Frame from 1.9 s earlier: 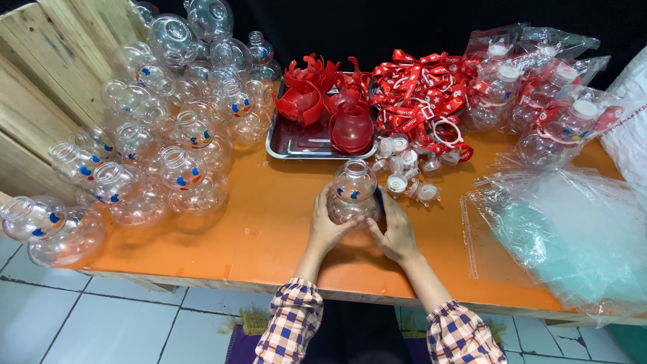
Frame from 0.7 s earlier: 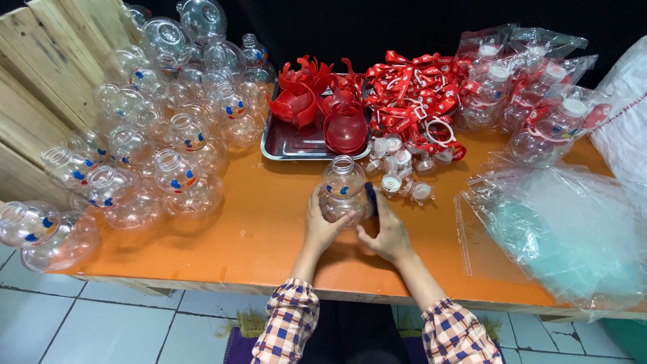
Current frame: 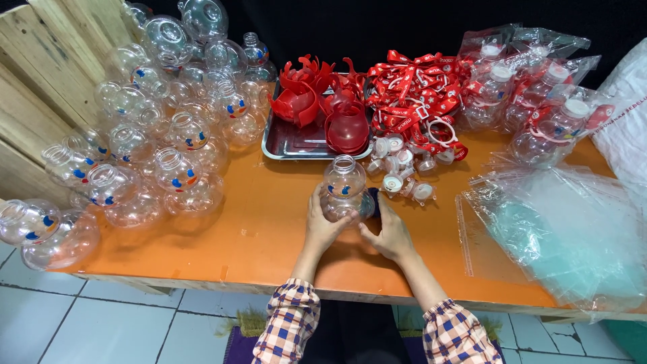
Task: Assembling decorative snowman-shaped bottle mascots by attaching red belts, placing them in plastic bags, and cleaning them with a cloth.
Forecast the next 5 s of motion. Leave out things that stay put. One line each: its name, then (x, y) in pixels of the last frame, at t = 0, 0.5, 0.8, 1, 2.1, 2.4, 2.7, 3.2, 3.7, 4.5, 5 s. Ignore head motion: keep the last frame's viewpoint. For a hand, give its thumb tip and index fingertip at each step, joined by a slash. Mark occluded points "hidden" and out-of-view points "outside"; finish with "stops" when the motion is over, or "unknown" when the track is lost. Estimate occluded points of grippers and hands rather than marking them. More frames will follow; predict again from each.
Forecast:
dark blue cloth: (372, 203) (387, 197) (373, 197) (374, 197) (375, 203) (384, 201) (367, 205) (372, 202) (366, 207) (362, 208) (373, 204)
left hand: (358, 216)/(323, 184) (362, 226)/(328, 182) (355, 212)/(319, 179) (355, 211)/(320, 179) (363, 236)/(339, 191) (366, 237)/(338, 186) (362, 232)/(336, 187) (362, 234)/(336, 187) (359, 233)/(335, 188) (359, 231)/(337, 187) (366, 234)/(338, 191)
right hand: (359, 227)/(376, 193) (381, 209)/(393, 188) (371, 218)/(374, 196) (369, 222)/(373, 196) (367, 223)/(367, 204) (376, 213)/(384, 189) (360, 231)/(362, 202) (361, 227)/(368, 194) (355, 234)/(358, 203) (360, 225)/(354, 206) (373, 215)/(375, 194)

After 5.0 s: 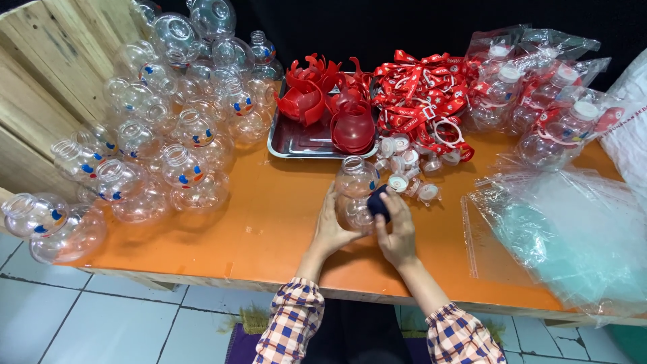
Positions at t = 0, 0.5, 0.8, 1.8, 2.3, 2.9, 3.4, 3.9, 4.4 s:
dark blue cloth: (378, 203) (361, 211) (367, 204) (376, 202) (357, 210) (357, 208) (353, 212) (358, 203) (371, 199)
left hand: (371, 234)/(343, 190) (362, 233)/(343, 195) (364, 232)/(343, 195) (365, 223)/(346, 188) (357, 220)/(344, 193) (356, 218)/(343, 191) (356, 223)/(338, 187) (361, 223)/(332, 185) (366, 218)/(331, 181)
right hand: (378, 215)/(380, 194) (356, 229)/(349, 212) (362, 221)/(362, 200) (371, 216)/(370, 196) (352, 227)/(345, 210) (353, 230)/(344, 211) (346, 239)/(336, 220) (357, 236)/(351, 211) (371, 222)/(365, 199)

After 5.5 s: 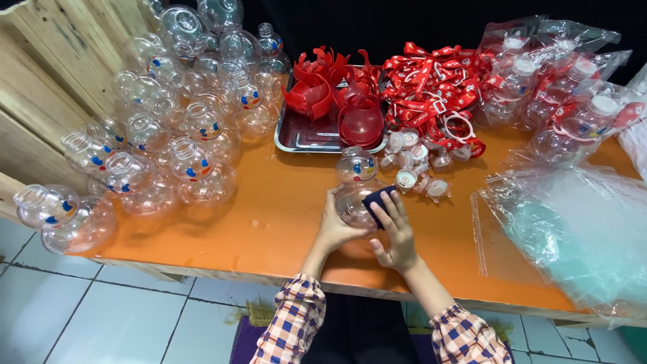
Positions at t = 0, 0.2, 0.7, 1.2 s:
clear snowman-shaped bottle: (360, 189) (365, 194) (367, 193) (375, 203)
dark blue cloth: (379, 205) (394, 198) (403, 198) (402, 198)
left hand: (373, 229)/(344, 184) (374, 236)/(350, 192) (376, 239)/(350, 193) (383, 245)/(367, 204)
right hand: (370, 241)/(371, 204) (394, 220)/(393, 188) (396, 221)/(411, 188) (401, 217)/(394, 191)

